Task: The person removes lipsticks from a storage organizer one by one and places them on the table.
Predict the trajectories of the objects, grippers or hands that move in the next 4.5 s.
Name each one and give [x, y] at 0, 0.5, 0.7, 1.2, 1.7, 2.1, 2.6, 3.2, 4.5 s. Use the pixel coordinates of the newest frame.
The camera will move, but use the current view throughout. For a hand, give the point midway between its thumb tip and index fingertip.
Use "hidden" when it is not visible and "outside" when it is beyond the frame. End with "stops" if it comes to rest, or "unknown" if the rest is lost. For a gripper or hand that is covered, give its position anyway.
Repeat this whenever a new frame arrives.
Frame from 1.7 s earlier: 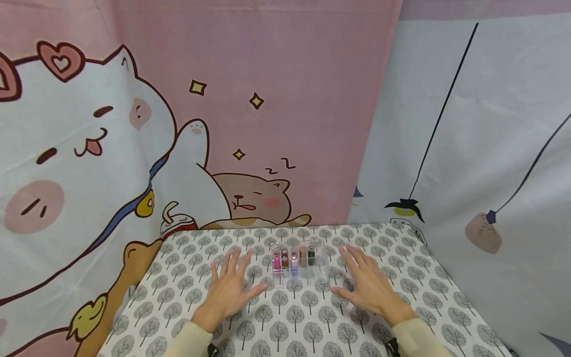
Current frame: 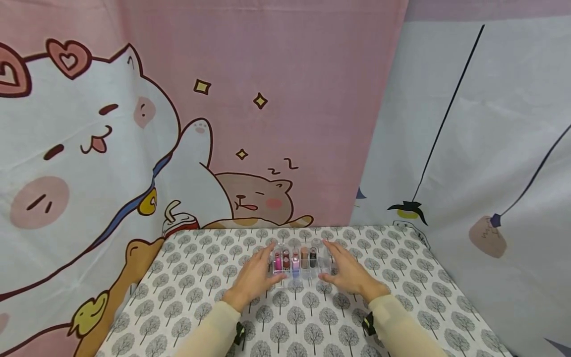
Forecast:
clear plastic lipstick organizer: [302, 264] [300, 266] [300, 269] [300, 276] [301, 284] [301, 290] [301, 295] stops
pink-and-blue gradient lipstick: [296, 266] [295, 269] [294, 273] [294, 279] [294, 287] [294, 292] [295, 297] stops
dark red patterned lipstick: [286, 265] [285, 268] [284, 272] [283, 279] [284, 285] [284, 291] [283, 295] stops
hot pink lipstick: [277, 262] [276, 266] [276, 269] [275, 276] [275, 282] [275, 288] [274, 292] stops
left hand: [286, 259] [284, 263] [284, 265] [283, 272] [282, 278] [282, 284] [281, 288] [281, 288] [301, 287]
right hand: [328, 258] [328, 262] [328, 264] [329, 270] [330, 279] [331, 286] [331, 288] [324, 288] [325, 288]

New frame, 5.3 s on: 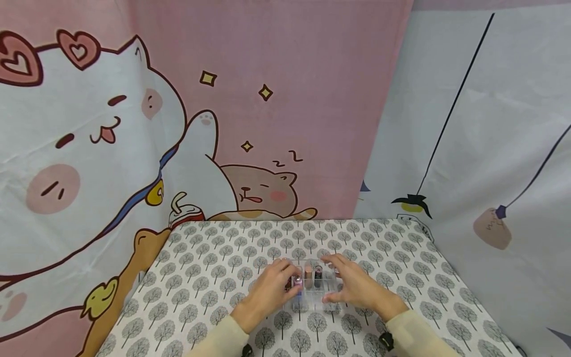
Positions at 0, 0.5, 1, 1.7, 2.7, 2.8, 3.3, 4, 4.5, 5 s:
pink-and-blue gradient lipstick: [299, 287] [299, 288] [298, 286] [297, 283] [286, 274] [284, 272] [275, 262] [263, 251] [258, 252] [256, 260]
left hand: [307, 283] [308, 283] [307, 283] [306, 279] [292, 270] [290, 267] [280, 257] [268, 245] [265, 247] [263, 253]

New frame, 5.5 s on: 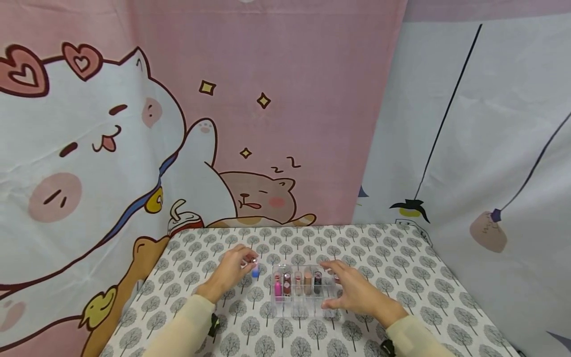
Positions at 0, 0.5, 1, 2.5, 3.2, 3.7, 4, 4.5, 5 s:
left hand: [262, 262] [262, 262] [263, 258] [288, 274] [294, 283] [296, 286] stops

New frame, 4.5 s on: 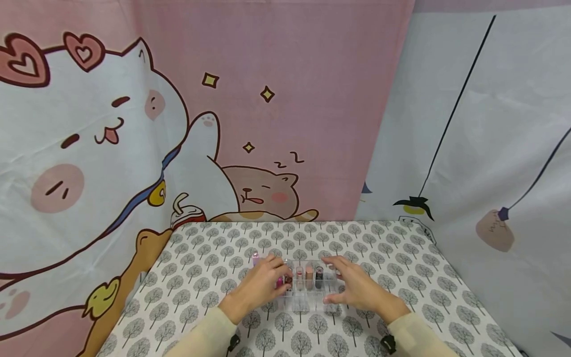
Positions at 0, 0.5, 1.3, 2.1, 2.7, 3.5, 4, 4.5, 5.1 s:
dark red patterned lipstick: [289, 285] [289, 285] [289, 284] [289, 282] [288, 278] [283, 270] [279, 266] [272, 264] [261, 266]
left hand: [298, 284] [298, 284] [298, 284] [298, 279] [298, 275] [292, 268] [285, 262] [280, 258] [268, 260]

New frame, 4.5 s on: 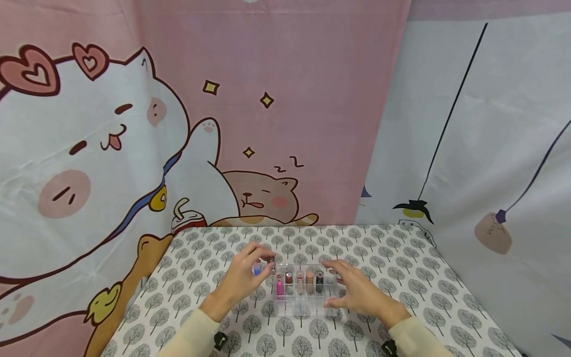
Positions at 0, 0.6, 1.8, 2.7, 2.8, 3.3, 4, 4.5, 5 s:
dark red patterned lipstick: [272, 267] [261, 269] [246, 268] [245, 266] stops
left hand: [280, 261] [268, 264] [253, 263] [252, 263] [252, 263] [252, 262] [252, 262] [255, 260] [261, 262]

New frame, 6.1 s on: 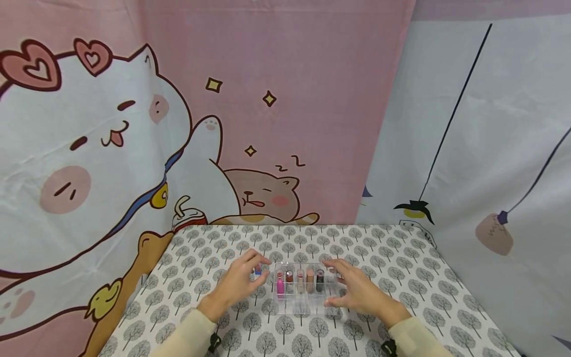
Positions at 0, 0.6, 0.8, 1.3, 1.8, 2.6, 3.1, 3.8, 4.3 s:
left hand: [276, 271] [281, 276] [283, 278] [286, 282] [288, 286] stops

